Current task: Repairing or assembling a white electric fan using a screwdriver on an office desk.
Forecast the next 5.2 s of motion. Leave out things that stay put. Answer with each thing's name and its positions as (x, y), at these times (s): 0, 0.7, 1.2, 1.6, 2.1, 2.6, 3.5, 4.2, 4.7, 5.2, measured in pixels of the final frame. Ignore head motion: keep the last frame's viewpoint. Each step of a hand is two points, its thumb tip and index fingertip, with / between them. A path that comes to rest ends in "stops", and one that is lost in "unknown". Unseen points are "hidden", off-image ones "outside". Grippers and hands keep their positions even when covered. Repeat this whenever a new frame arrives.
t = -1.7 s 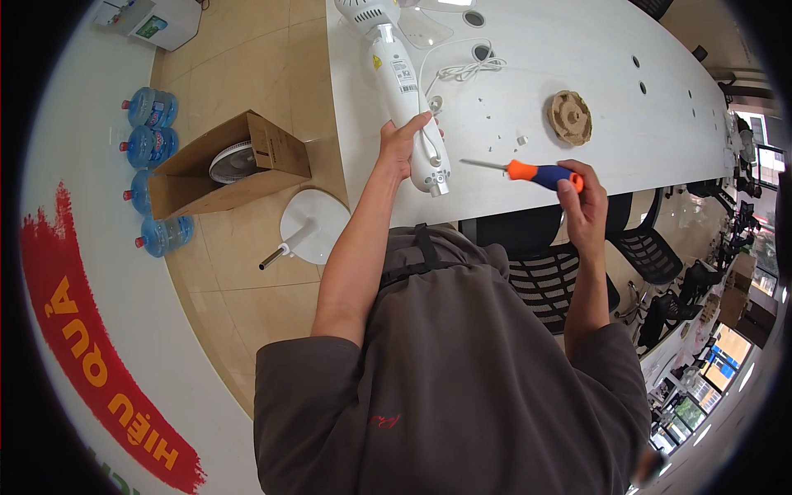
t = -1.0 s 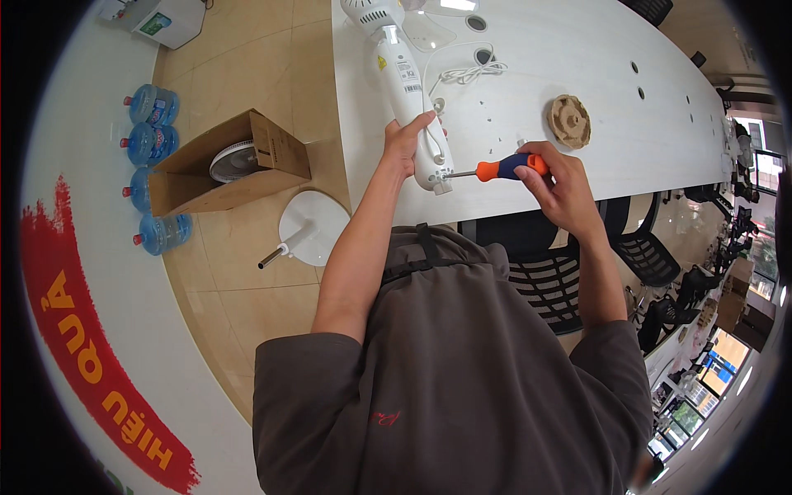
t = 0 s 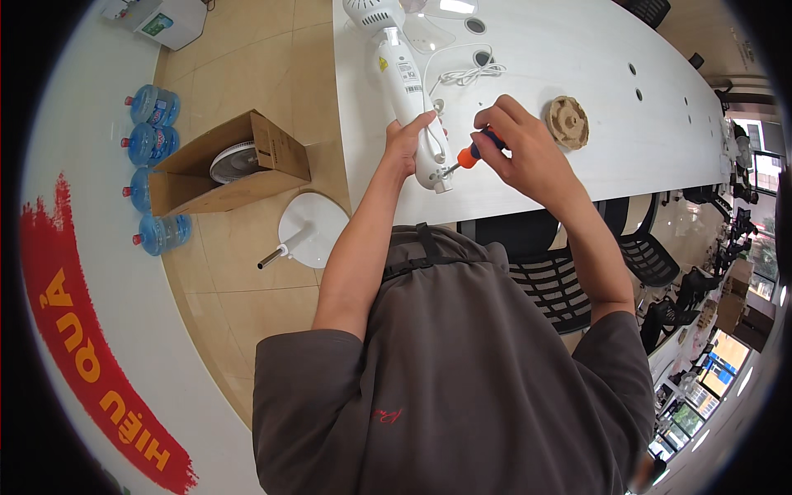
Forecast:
right hand: (476, 141)/(482, 131) (481, 154)/(488, 138) (488, 160)/(490, 124) (485, 160)/(485, 127) (481, 162)/(487, 129) (477, 168)/(486, 135) (468, 166)/(478, 125) (481, 165)/(494, 130) (467, 150)/(485, 113) (465, 156)/(483, 124)

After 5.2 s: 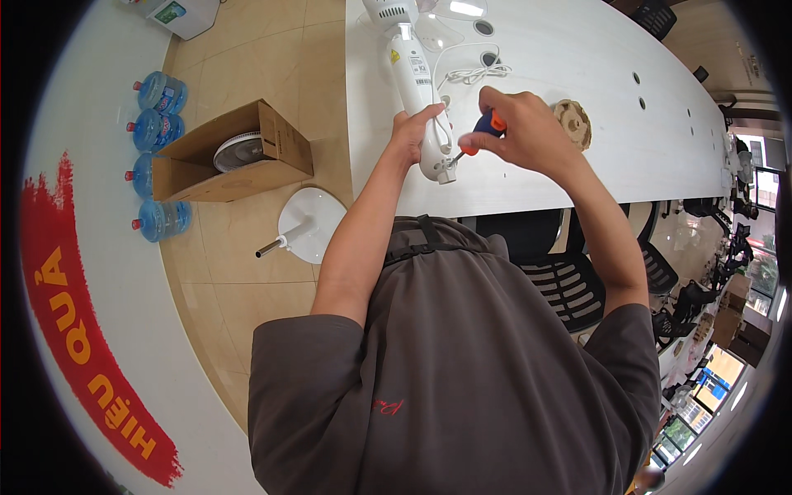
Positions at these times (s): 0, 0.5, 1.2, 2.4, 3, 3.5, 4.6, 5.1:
orange and blue screwdriver: (471, 145) (473, 140) (472, 135) (483, 134) (474, 147) (496, 144) (476, 170) (474, 163)
right hand: (469, 145)/(488, 115) (465, 144)/(481, 111) (473, 127)/(481, 99) (493, 120)/(483, 88) (481, 139)/(495, 126) (508, 121)/(531, 128) (487, 182)/(490, 185) (480, 176)/(494, 175)

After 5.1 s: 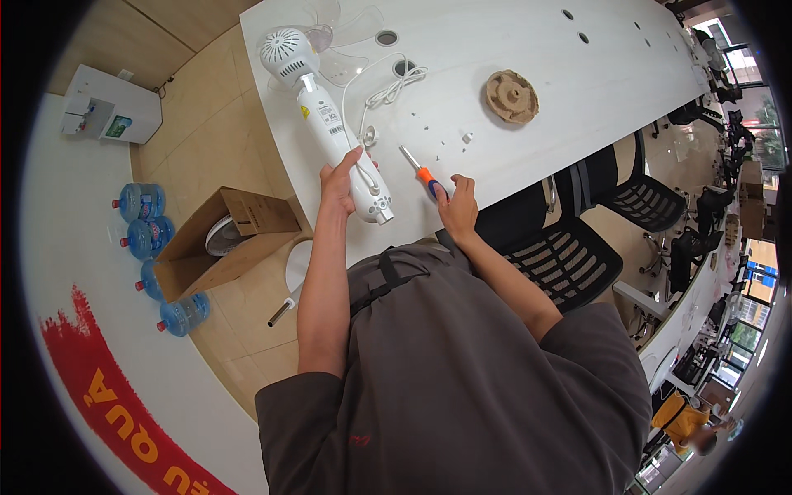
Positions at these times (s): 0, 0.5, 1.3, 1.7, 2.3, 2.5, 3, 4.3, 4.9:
white fan motor and column body: (332, 130) (348, 121) (350, 121) (351, 117) (343, 120) (341, 121) (333, 127) (339, 129) (339, 130)
left hand: (360, 149)/(361, 153) (383, 144)/(376, 145) (374, 150)/(353, 155) (376, 152)/(346, 151) (371, 149)/(355, 152) (371, 145)/(357, 150) (361, 152)/(351, 157) (368, 155)/(359, 160) (369, 154)/(358, 160)
right hand: (435, 186)/(450, 179) (407, 170)/(389, 184) (403, 174)/(381, 187) (392, 176)/(378, 191) (447, 156)/(442, 154) (450, 152)/(453, 154) (450, 158)/(455, 156) (435, 164)/(436, 161) (427, 172)/(429, 167)

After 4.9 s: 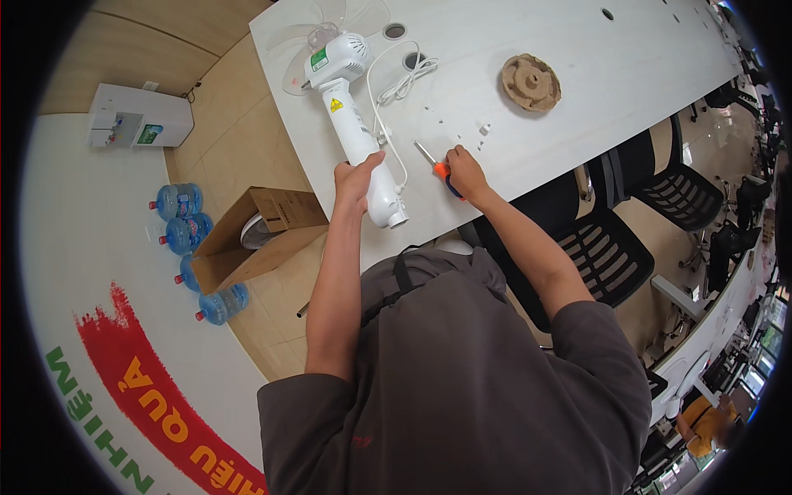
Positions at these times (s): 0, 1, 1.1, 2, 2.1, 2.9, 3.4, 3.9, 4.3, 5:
white fan motor and column body: (351, 130) (350, 133) (350, 134) (350, 136) (351, 135) (342, 130) (330, 140) (337, 142) stops
small metal screw: hidden (433, 167) (430, 167) (399, 208) (398, 208) (387, 205) (380, 208) (374, 212) (378, 212) (384, 213)
left hand: (382, 153)/(375, 158) (380, 156)/(375, 160) (380, 157)/(374, 161) (379, 158)/(375, 162) (379, 158)/(375, 162) (366, 154)/(371, 153) (357, 160)/(371, 152) (364, 160)/(371, 152) stops
right hand: (449, 166)/(451, 160) (434, 174)/(436, 165) (432, 172)/(433, 163) (405, 213)/(406, 211) (403, 212)/(404, 206) (398, 206)/(398, 199) (395, 204)/(395, 201) (399, 206)/(395, 200) (396, 212)/(390, 209) (409, 207)/(402, 203)

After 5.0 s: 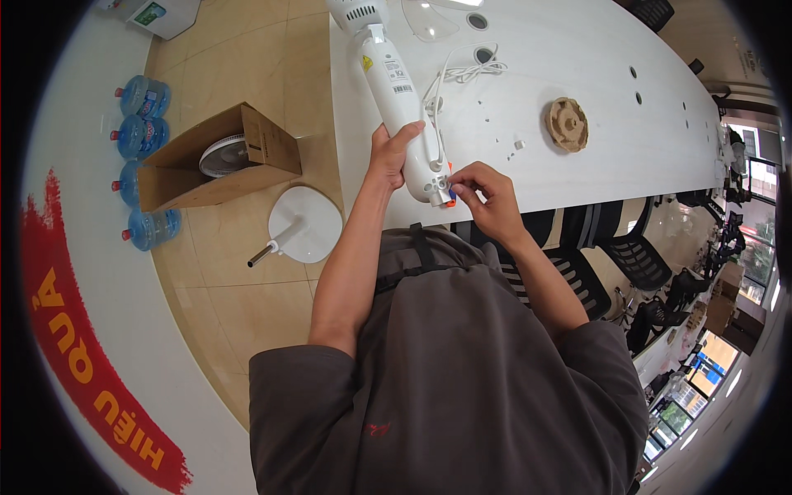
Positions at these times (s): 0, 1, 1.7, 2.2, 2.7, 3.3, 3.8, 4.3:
orange and blue screwdriver: (450, 173) (504, 177) stops
right hand: (456, 187)/(451, 181) (513, 194)/(518, 178) (530, 201)/(526, 178) stops

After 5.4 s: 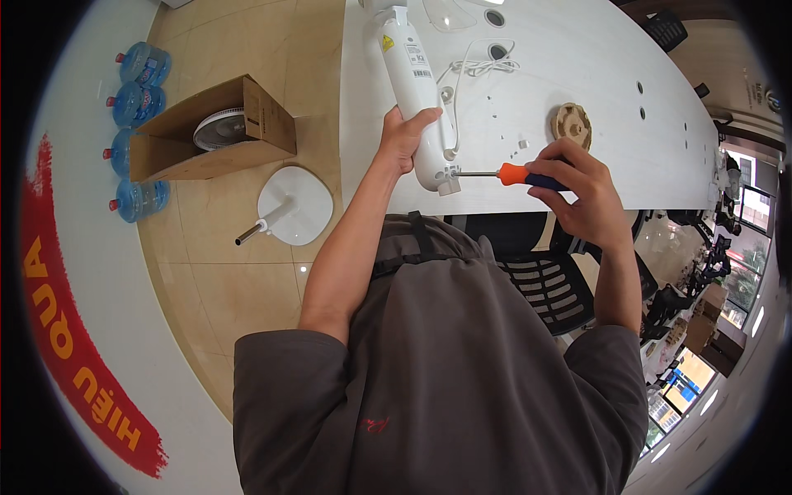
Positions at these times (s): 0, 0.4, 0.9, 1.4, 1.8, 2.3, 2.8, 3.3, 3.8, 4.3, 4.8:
orange and blue screwdriver: (512, 174) (516, 173) (518, 175) (515, 173) (512, 175) (497, 172) (496, 170) (494, 167) (493, 161) (495, 166) hidden
left hand: (439, 112)/(434, 104) (439, 112)/(434, 104) (439, 111)/(434, 104) (439, 112)/(434, 104) (440, 111)/(434, 104) (440, 112)/(434, 106) (441, 112)/(435, 105) (440, 111)/(434, 106) (439, 112)/(434, 104) (430, 115)/(432, 113) (411, 116)/(419, 110)
right hand: (534, 192)/(533, 171) (537, 191)/(537, 168) (538, 194)/(537, 171) (535, 191)/(535, 169) (531, 192)/(532, 172) (507, 181)/(522, 160) (511, 187)/(524, 141) (507, 174)/(530, 131) (496, 164)/(527, 118) (485, 176)/(514, 129) (468, 172)/(498, 118)

